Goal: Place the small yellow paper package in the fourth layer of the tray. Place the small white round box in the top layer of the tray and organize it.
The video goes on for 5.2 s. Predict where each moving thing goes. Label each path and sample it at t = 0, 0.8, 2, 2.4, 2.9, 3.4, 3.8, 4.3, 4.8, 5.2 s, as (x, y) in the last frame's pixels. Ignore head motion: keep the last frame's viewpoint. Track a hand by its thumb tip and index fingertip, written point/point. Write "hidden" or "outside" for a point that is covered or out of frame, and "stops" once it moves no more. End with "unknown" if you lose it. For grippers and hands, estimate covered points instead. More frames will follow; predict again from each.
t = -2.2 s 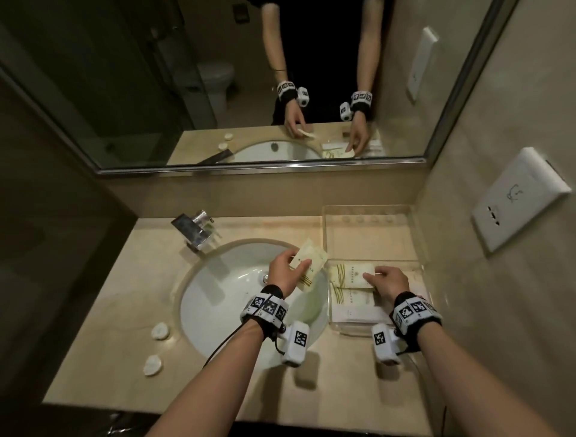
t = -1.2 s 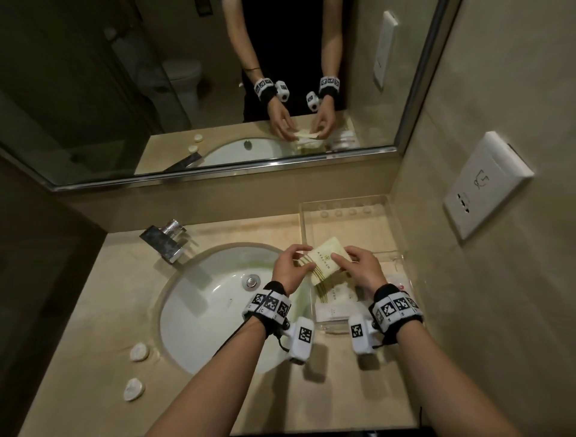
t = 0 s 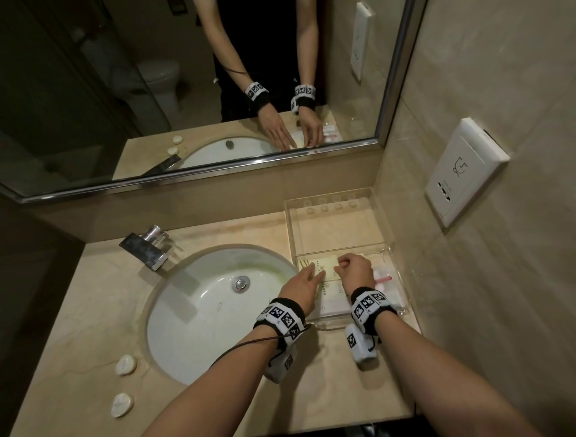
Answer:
small white round box: (121, 405) (121, 405) (121, 405) (121, 405) (114, 407) (107, 409) (113, 391) (197, 311) (299, 267) (325, 261)
small white round box: (125, 365) (125, 365) (125, 365) (125, 365) (120, 367) (115, 369) (123, 358) (221, 278) (343, 257) (374, 255)
left hand: (302, 298)/(323, 267) (298, 299)/(322, 272) (306, 297)/(327, 271) (265, 281)/(274, 272) (114, 371)/(118, 364) (121, 423)/(109, 398) (127, 399)/(119, 382) (211, 320)/(203, 302) (305, 279)/(300, 262) (331, 271)/(326, 255)
right hand: (337, 269)/(339, 261) (336, 276)/(339, 264) (340, 289)/(350, 281) (301, 266)/(307, 263) (150, 332)/(153, 327) (129, 382)/(117, 362) (129, 372)/(125, 351) (219, 292)/(220, 274) (336, 270)/(342, 252) (372, 265)/(376, 253)

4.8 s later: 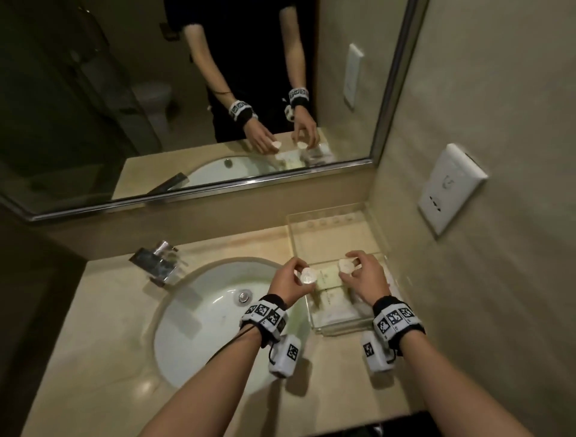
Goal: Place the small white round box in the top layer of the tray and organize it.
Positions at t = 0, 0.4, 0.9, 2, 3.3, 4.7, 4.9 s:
small white round box: (308, 276) (329, 270) (331, 267) (362, 266) stops
small white round box: (347, 266) (373, 263) (372, 264) (373, 265) stops
left hand: (314, 287)/(308, 271) (336, 279)/(331, 265) (340, 277)/(333, 262) (356, 269)/(359, 265) (361, 273)/(365, 267) (316, 299)/(338, 278) (315, 298)/(336, 277)
right hand: (341, 277)/(346, 261) (372, 273)/(375, 262) (373, 271)/(378, 263) (372, 273)/(377, 260) (376, 272)/(379, 260) (342, 292)/(354, 288) (342, 289)/(348, 295)

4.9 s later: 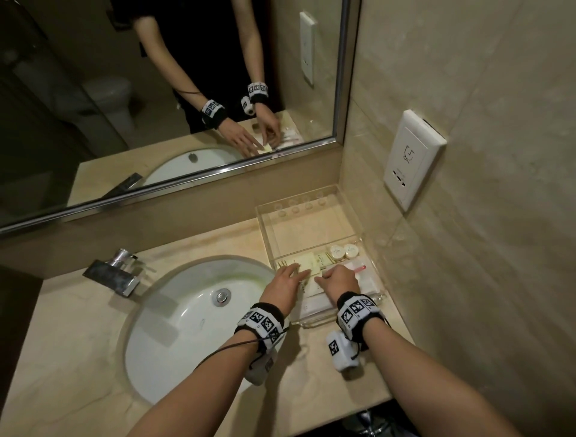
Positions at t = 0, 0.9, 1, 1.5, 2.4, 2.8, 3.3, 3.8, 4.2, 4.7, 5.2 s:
small yellow paper package: (301, 264) (307, 262) (311, 258) (310, 262) (300, 278) stops
clear acrylic drawer tray: (328, 282) (328, 282) (328, 282) (328, 282) (328, 282) (328, 282) (329, 282) (329, 281) (330, 278) (322, 260) (315, 244)
left hand: (289, 291)/(309, 267) (292, 281)/(312, 263) (290, 277)/(311, 263) (301, 281)/(307, 272) (315, 290)/(312, 264) (310, 291)/(310, 268) (286, 296)/(273, 293) (296, 321)/(291, 309) (292, 319)/(290, 306) (287, 295)/(283, 289) (285, 284)/(289, 286)
right hand: (316, 278)/(324, 283) (319, 280)/(323, 278) (320, 282)/(324, 278) (332, 282)/(336, 281) (333, 286)/(336, 266) (337, 297)/(341, 271) (364, 304)/(367, 310) (363, 303)/(363, 304) (367, 298)/(366, 297) (354, 275)/(354, 279) (345, 264)/(347, 268)

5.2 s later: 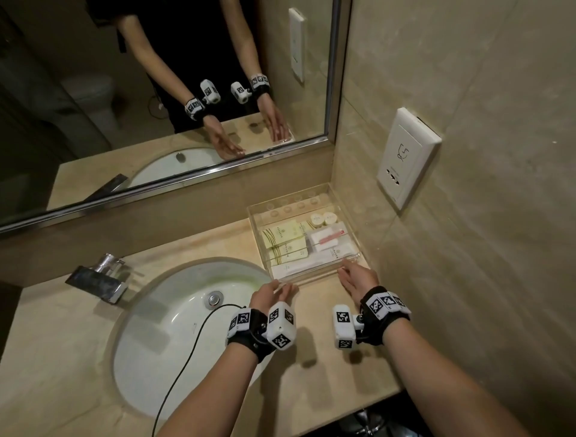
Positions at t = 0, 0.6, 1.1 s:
clear acrylic drawer tray: (309, 244) (303, 229) (301, 222)
left hand: (280, 285)/(283, 287) (273, 273)/(276, 270) (271, 271)/(276, 269)
right hand: (339, 263)/(341, 267) (337, 244)/(338, 247) (333, 250)/(331, 250)

